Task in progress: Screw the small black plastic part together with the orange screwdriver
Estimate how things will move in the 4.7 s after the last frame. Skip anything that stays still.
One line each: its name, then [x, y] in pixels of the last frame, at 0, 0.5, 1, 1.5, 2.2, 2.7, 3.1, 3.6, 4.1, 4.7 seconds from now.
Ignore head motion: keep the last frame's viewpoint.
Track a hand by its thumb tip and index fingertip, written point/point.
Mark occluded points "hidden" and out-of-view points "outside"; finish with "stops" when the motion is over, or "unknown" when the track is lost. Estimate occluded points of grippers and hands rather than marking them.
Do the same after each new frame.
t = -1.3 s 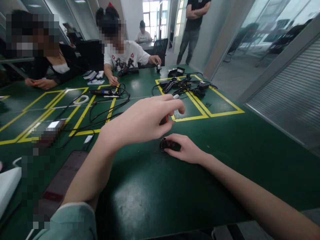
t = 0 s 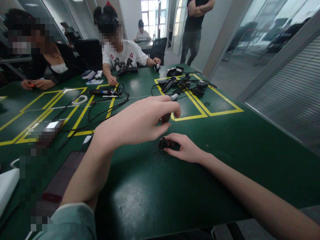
orange and black screwdriver: [166, 119] [165, 124] [167, 122] [167, 125] [167, 124] [166, 129] [166, 128] [169, 125] [167, 127] [170, 122]
left hand: [165, 122]/[174, 122] [168, 124]/[177, 123] [170, 119]/[175, 121] [172, 123]/[176, 122] [169, 123]/[177, 122] [171, 127]/[178, 122] [169, 125]/[177, 123] [173, 123]/[180, 120] [170, 126]/[180, 121] [169, 123]/[178, 121]

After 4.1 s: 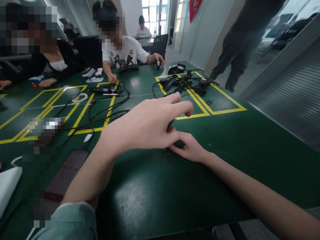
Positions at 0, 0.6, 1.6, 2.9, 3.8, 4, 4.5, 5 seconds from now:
orange and black screwdriver: [170, 126] [173, 121] [169, 126] [164, 128] [166, 127] [166, 131] hidden hidden
left hand: [173, 125]/[183, 120] [172, 121]/[181, 120] [192, 110]/[184, 132] [191, 117]/[181, 134] [188, 119]/[178, 122] [193, 114]/[165, 128] [184, 120]/[175, 122] [180, 115]/[177, 116]

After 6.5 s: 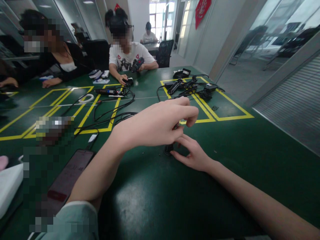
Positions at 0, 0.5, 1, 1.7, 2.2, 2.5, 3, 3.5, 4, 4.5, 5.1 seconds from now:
left hand: [177, 126]/[187, 130] [180, 126]/[182, 127] [177, 129]/[185, 128] [178, 129]/[188, 128] [182, 126]/[191, 123] [180, 125]/[192, 124] [179, 128]/[190, 124] [179, 127]/[190, 127] [183, 126]/[190, 124] [179, 128]/[189, 124] [175, 131]/[183, 130]

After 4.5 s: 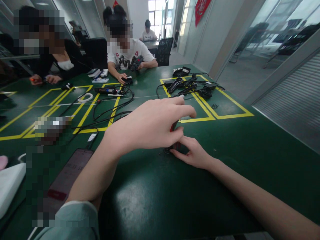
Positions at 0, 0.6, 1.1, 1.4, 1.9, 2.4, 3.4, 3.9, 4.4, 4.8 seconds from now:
orange and black screwdriver: [174, 127] [173, 131] [177, 126] [174, 125] [175, 127] [174, 131] [179, 130] [181, 130] [169, 132] [173, 128]
small black plastic part: [177, 148] [180, 149] [176, 147] [176, 146] [177, 148] [180, 149] [177, 149] [170, 150] [169, 149] [163, 146]
left hand: [179, 126]/[188, 122] [175, 130]/[183, 129] [176, 126]/[186, 127] [177, 124]/[178, 119] [180, 127]/[185, 126] [179, 129]/[186, 126] [183, 127]/[193, 128] [190, 129]/[186, 130] [174, 84]/[178, 107] [161, 152]/[169, 144]
right hand: [172, 149]/[167, 143] [172, 149]/[167, 143] [172, 150]/[166, 143] [172, 150]/[166, 142] [172, 150]/[167, 143] [169, 151]/[166, 143] [169, 153]/[166, 143] [166, 140]/[174, 146] [162, 142]/[169, 145] [167, 141]/[169, 143]

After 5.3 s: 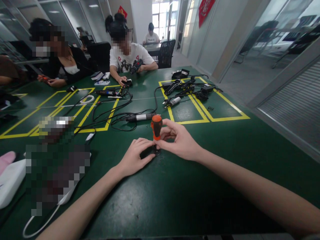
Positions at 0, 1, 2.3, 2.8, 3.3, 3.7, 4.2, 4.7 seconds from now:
orange and black screwdriver: [157, 129] [161, 131] [167, 133] [171, 138] [168, 135] [168, 136] [167, 139] [173, 139]
left hand: [154, 155]/[156, 149] [151, 157]/[155, 147] [153, 155]/[158, 148] [157, 157]/[159, 150] stops
right hand: [153, 145]/[151, 131] [151, 145]/[156, 143] [156, 145]/[160, 144] [158, 149]/[161, 148] [159, 148]/[158, 144] [160, 147]/[158, 152] [159, 150]/[158, 149] [159, 149]/[160, 151]

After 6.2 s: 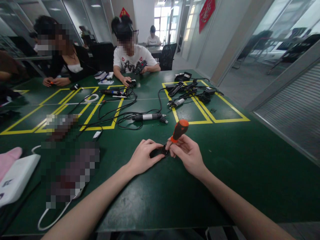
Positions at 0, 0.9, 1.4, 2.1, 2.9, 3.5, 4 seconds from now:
orange and black screwdriver: [178, 133] [176, 129] [178, 129] [181, 132] [182, 133] [147, 172] [135, 201]
left hand: [163, 156]/[164, 150] [164, 156]/[164, 149] [163, 156]/[164, 150] [164, 156]/[165, 150] [166, 158]/[165, 152] [165, 161]/[164, 142] [153, 157]/[164, 141]
right hand: [171, 144]/[170, 145] [170, 143]/[167, 141] [169, 144]/[169, 141] [174, 144]/[175, 136] [171, 145]/[175, 140] [171, 156]/[164, 144] [157, 180]/[148, 174]

